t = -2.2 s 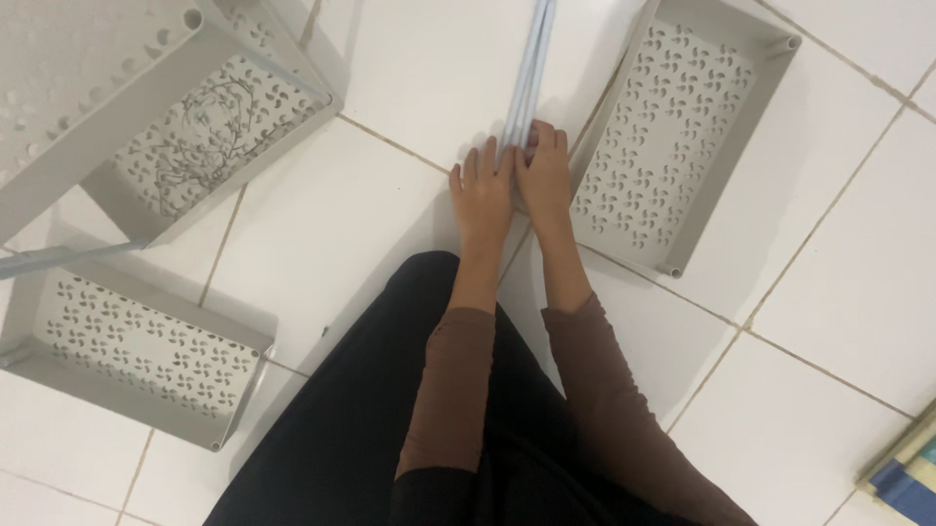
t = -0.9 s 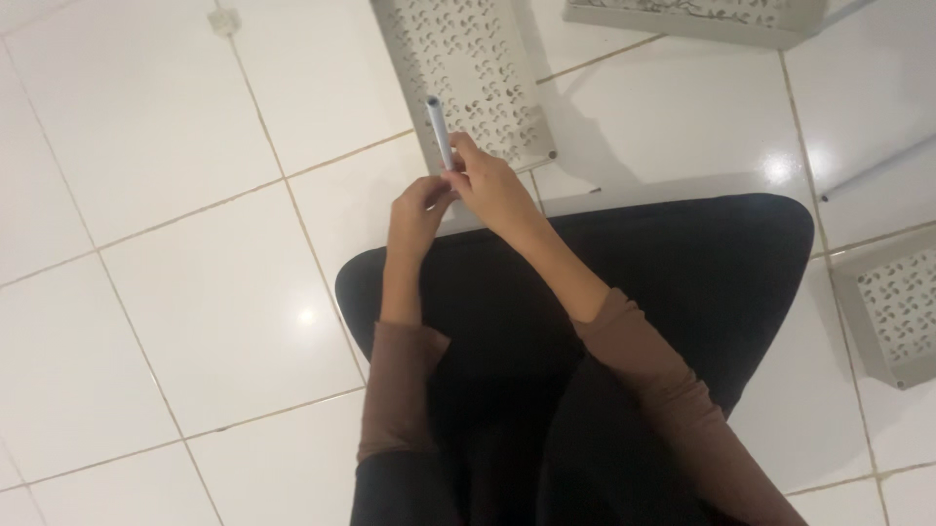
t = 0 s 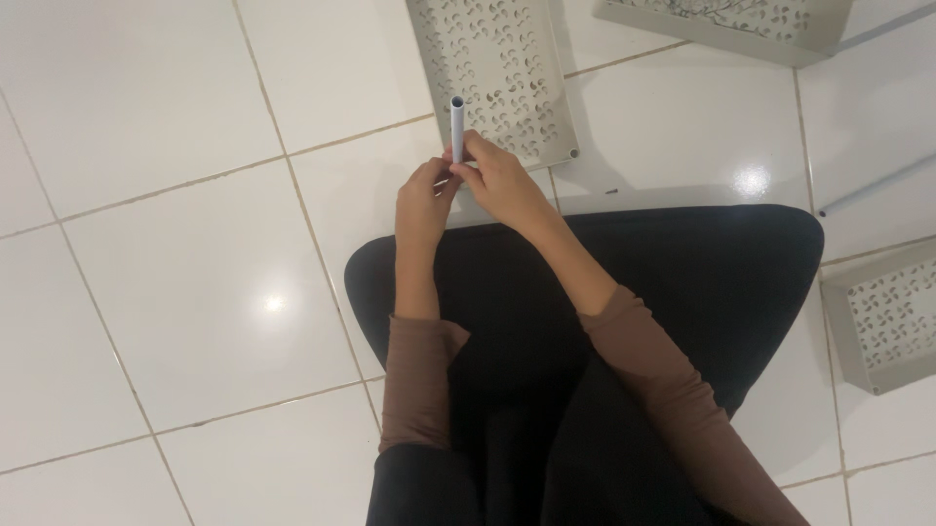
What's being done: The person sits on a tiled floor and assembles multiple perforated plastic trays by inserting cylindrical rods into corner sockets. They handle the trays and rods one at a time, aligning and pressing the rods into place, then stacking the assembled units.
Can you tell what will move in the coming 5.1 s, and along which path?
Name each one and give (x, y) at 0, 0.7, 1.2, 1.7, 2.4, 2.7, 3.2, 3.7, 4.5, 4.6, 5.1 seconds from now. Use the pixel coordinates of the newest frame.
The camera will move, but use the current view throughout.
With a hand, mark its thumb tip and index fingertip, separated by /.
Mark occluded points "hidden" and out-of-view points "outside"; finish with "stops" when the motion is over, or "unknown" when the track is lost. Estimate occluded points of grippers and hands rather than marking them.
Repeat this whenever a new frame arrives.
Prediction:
pale blue rod: (458, 133) (467, 186) (470, 177) (406, 176) stops
pale blue rod: (882, 181) (882, 181) (882, 181) (882, 181) (882, 181) (935, 124) outside (744, 77) (603, 99) (593, 103) (588, 139)
left hand: (461, 176)/(452, 168) (461, 183)/(452, 190) (460, 187)/(457, 188) (679, 222)/(625, 181) (728, 174)/(727, 167) (742, 188)/(730, 180) (760, 194)/(752, 187) (587, 172)/(587, 159) (534, 164)/(527, 143) (535, 164)/(527, 143) (569, 168)/(560, 145)
right hand: (452, 166)/(451, 149) (435, 176)/(466, 202) (436, 165)/(461, 188) (902, 191)/(861, 177) (781, 202)/(785, 191) (764, 209)/(772, 200) (815, 190)/(812, 181) (616, 155)/(643, 102) (555, 133)/(559, 122) (549, 136)/(551, 126) (547, 168)/(568, 125)

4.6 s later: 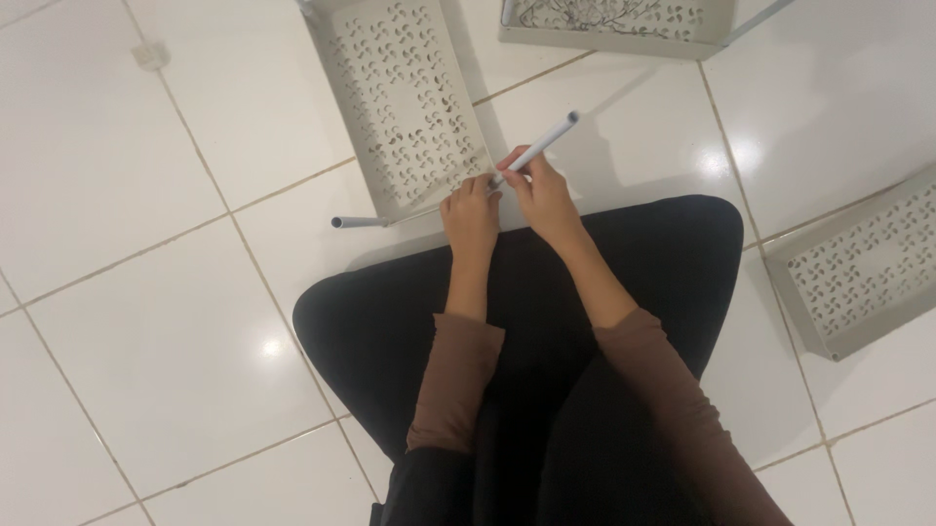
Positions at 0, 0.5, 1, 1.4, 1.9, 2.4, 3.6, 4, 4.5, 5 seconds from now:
pale blue rod: (535, 148) (535, 181) (548, 197) (557, 207) stops
grey perforated plastic tray: (866, 266) (866, 266) (866, 266) (866, 266) (866, 266) (800, 249) (641, 78) (376, 4) (324, 21) (331, 36)
left hand: (500, 195)/(491, 176) (529, 199)/(518, 178) (514, 197)/(511, 187) (571, 229)/(509, 191) (751, 283)/(751, 246) (689, 269)/(680, 244) (471, 216)/(456, 181) (296, 173)/(287, 154) (253, 172)/(248, 149) (274, 175)/(271, 156)
right hand: (508, 170)/(509, 161) (505, 205)/(520, 164) (516, 171)/(523, 202) (725, 186)/(690, 138) (781, 307)/(798, 299) (734, 318)/(775, 325) (722, 174)/(754, 123) (519, 95)/(526, 29) (506, 79)/(505, 18) (503, 78)/(499, 19)

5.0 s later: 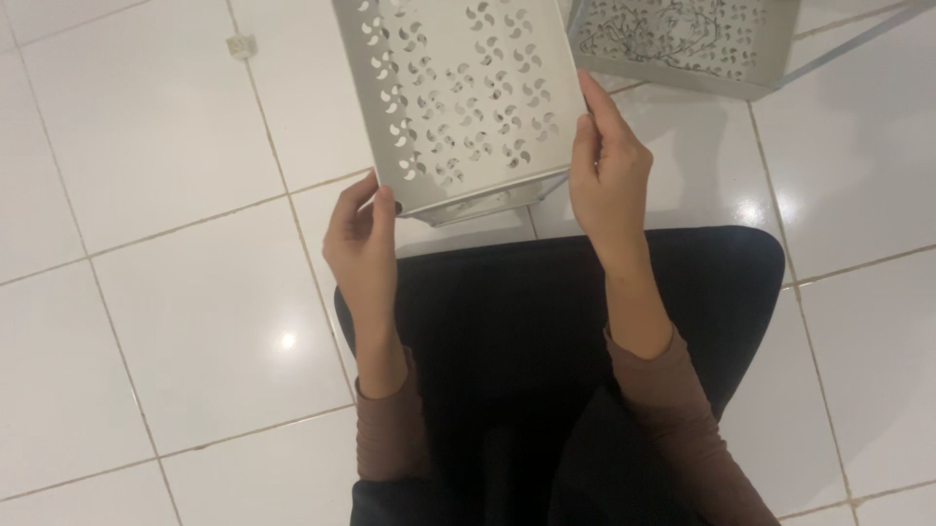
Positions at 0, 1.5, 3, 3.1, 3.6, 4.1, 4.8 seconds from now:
grey perforated plastic tray: (461, 80) (454, 70) (450, 81) (452, 85) (441, 106) (439, 90) (443, 89)
grey perforated plastic tray with corner rods: (483, 206) (483, 206) hidden hidden (498, 179) (449, 215) hidden
left hand: (386, 191)/(380, 177) (345, 180)/(354, 166) (506, 224)/(505, 192) (504, 226)/(502, 193) (367, 263)/(404, 239) (352, 232)/(287, 238) (517, 280)/(518, 255)
right hand: (584, 117)/(585, 71) (586, 137)/(553, 101) (537, 198)/(529, 164) (531, 200)/(532, 160) (575, 131)/(581, 84) (570, 175)/(573, 148) (510, 246)/(521, 232)

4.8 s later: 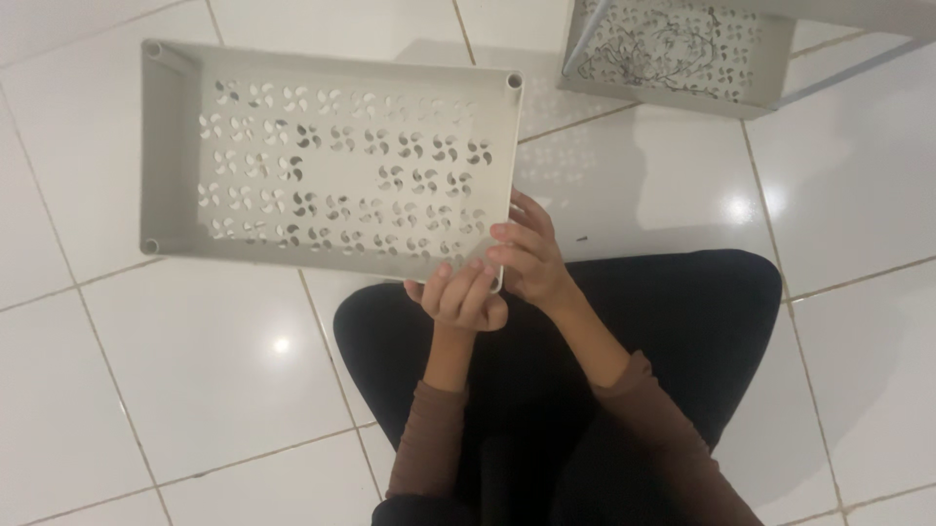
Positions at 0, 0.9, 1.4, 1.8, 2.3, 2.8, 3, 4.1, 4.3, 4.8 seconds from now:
grey perforated plastic tray: (333, 161) (319, 152) (368, 116) (403, 58) (407, 72) (423, 74) (423, 61) (435, 66) stops
left hand: (490, 295)/(490, 270) (472, 274)/(488, 259) (455, 287)/(472, 263) (388, 208)/(390, 210) (532, 217)/(544, 205) (544, 206)/(533, 236) (544, 222)/(538, 222) (491, 246)/(510, 234) (512, 264)/(514, 250) (511, 256)/(506, 240)
right hand: (480, 261)/(489, 250) (492, 265)/(485, 246) (572, 187)/(595, 138) (577, 183)/(534, 156) (530, 190)/(543, 180) (527, 218)/(554, 213) (524, 209)/(548, 202) (544, 213)/(532, 214) (533, 243)/(528, 231) (523, 235)/(520, 218)

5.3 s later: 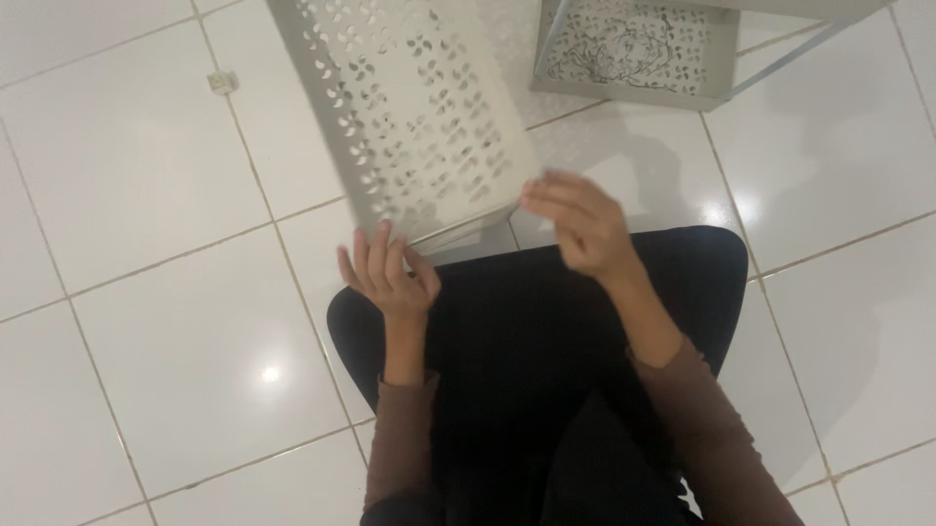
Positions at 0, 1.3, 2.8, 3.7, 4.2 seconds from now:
grey perforated plastic tray: (405, 91) (418, 88) (399, 131) (400, 170) (423, 120)
left hand: (410, 243)/(406, 231) (481, 251)/(475, 233) (515, 251)/(518, 222) (554, 303)/(527, 280) (439, 270)/(441, 257)
right hand: (560, 204)/(526, 199) (495, 219)/(489, 216) (554, 214)/(530, 204) (517, 266)/(539, 261) (606, 198)/(577, 166)

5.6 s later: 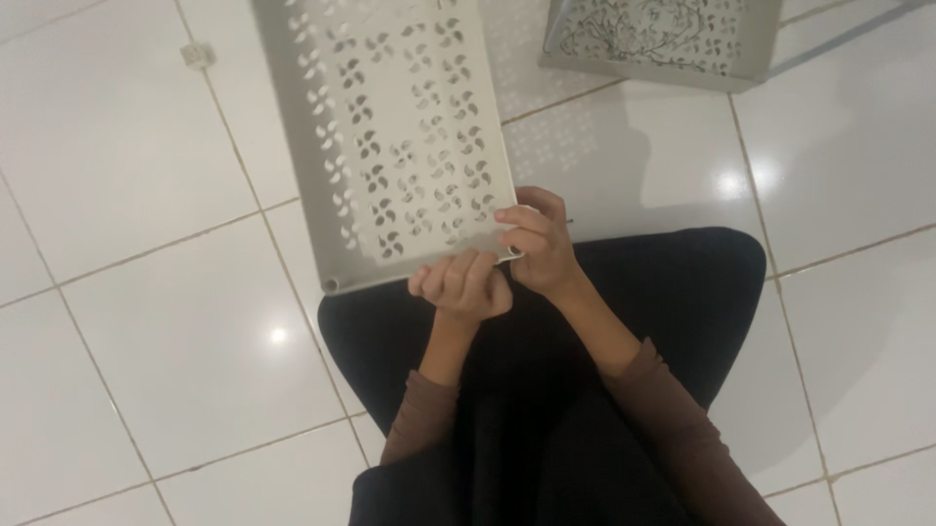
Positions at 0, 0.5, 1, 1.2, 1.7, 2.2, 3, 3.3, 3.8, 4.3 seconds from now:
grey perforated plastic tray: (388, 120) (366, 78) (396, 65) (410, 78) (418, 108) (397, 110) (343, 83) (371, 93) (410, 111) (435, 128)
grey perforated plastic tray with corner rods: hidden (437, 165) (455, 152) hidden hidden hidden hidden hidden hidden hidden
left hand: (485, 267)/(489, 259) (286, 230)/(311, 238) (409, 159)/(398, 158) (450, 166)/(430, 184) (419, 185)/(425, 212) (355, 186)/(359, 213) (480, 194)/(473, 218) (491, 216)/(472, 260) (353, 264)/(348, 291) (471, 239)/(443, 251)
right hand: (498, 240)/(505, 237) (528, 122)/(535, 66) (492, 119)/(509, 91) (472, 162)/(489, 153) (460, 160)/(480, 185) (551, 173)/(563, 168) (482, 174)/(496, 176) (499, 202)/(512, 213) (524, 195)/(518, 185) (482, 196)/(506, 192)

